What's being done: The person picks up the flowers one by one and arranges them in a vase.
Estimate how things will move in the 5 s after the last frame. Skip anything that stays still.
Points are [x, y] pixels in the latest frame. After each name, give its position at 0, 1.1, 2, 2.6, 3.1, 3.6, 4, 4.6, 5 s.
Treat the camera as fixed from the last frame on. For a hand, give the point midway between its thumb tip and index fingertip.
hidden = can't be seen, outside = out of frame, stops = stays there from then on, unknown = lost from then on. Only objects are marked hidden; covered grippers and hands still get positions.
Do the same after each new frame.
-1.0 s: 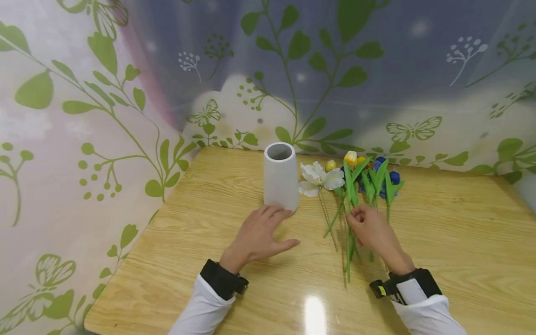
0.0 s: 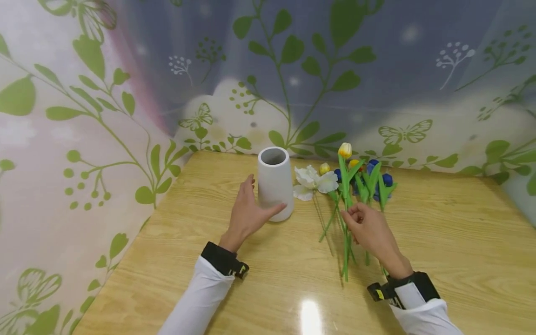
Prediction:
yellow tulip: [346, 191] [353, 162] [381, 81] [291, 103] [270, 125] [262, 154] stops
left hand: [268, 187] [276, 182] stops
right hand: [339, 213] [346, 188] [339, 111] [283, 132] [278, 151] [304, 161] [335, 181] [338, 213] [339, 210]

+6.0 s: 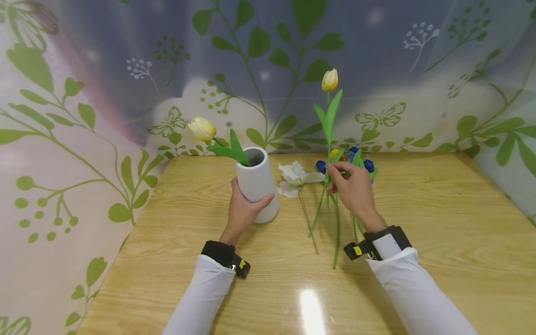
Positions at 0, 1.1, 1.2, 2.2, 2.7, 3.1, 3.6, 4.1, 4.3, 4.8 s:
yellow tulip: [328, 133] [285, 60] [277, 60] [244, 146] stops
right hand: [323, 166] [274, 108] [267, 108] [256, 145] [278, 153] [297, 163] [307, 179] [306, 204] stops

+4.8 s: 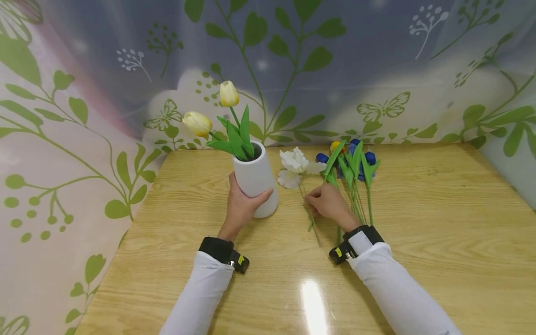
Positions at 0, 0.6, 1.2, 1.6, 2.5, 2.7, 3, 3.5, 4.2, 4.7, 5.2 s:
white iris flower: [300, 177] [307, 151] [310, 108] [293, 81] [237, 77] [231, 88] [216, 111] stops
right hand: [304, 200] [306, 176] [303, 144] [290, 121] [244, 117] [242, 126] [237, 137] [259, 142] [308, 159] [324, 188] [318, 199]

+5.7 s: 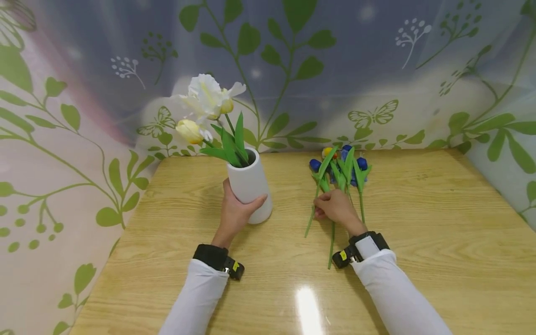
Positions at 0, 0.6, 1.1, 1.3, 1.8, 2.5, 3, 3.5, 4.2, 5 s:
cream white tulip: [321, 176] [315, 172] [315, 149] [316, 133] [307, 95] [283, 61] [237, 94] [218, 119] [239, 156] [239, 156]
right hand: [313, 200] [312, 196] [309, 186] [309, 174] [298, 144] [269, 119] [252, 141] [249, 153] [275, 160] [327, 173]

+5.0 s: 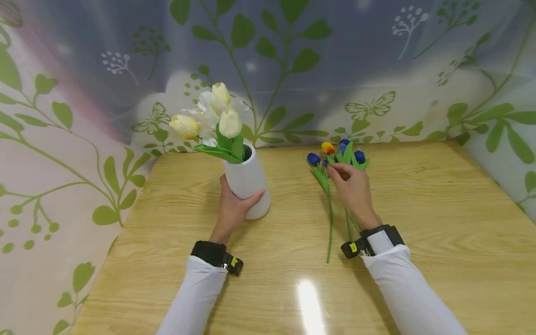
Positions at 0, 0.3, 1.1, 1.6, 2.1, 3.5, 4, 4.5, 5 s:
blue tulip: [345, 159] [345, 159] [347, 171] [355, 151] [352, 121] [310, 70] [286, 77] [257, 90] [234, 144]
right hand: [325, 168] [337, 174] [343, 192] [346, 179] [341, 160] [284, 112] [268, 119] [252, 133] [260, 144]

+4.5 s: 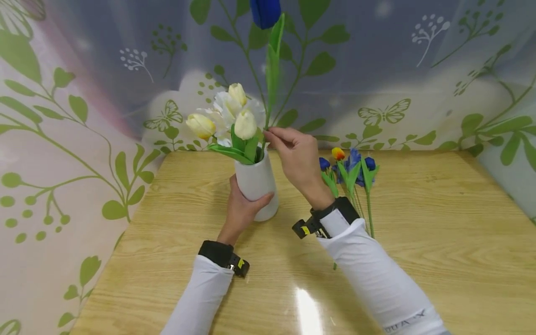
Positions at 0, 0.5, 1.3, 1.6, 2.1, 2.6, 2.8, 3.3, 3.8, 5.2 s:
blue tulip: [272, 93] [245, 145] stops
blue tulip: [332, 187] [332, 187] [332, 187] [332, 187] [332, 187] [332, 187] [335, 189] [340, 181] [353, 139] [356, 79]
right hand: [265, 135] [273, 146] [320, 165] [332, 176] [336, 205] [336, 213] [336, 213] [340, 206] [341, 172] [306, 111]

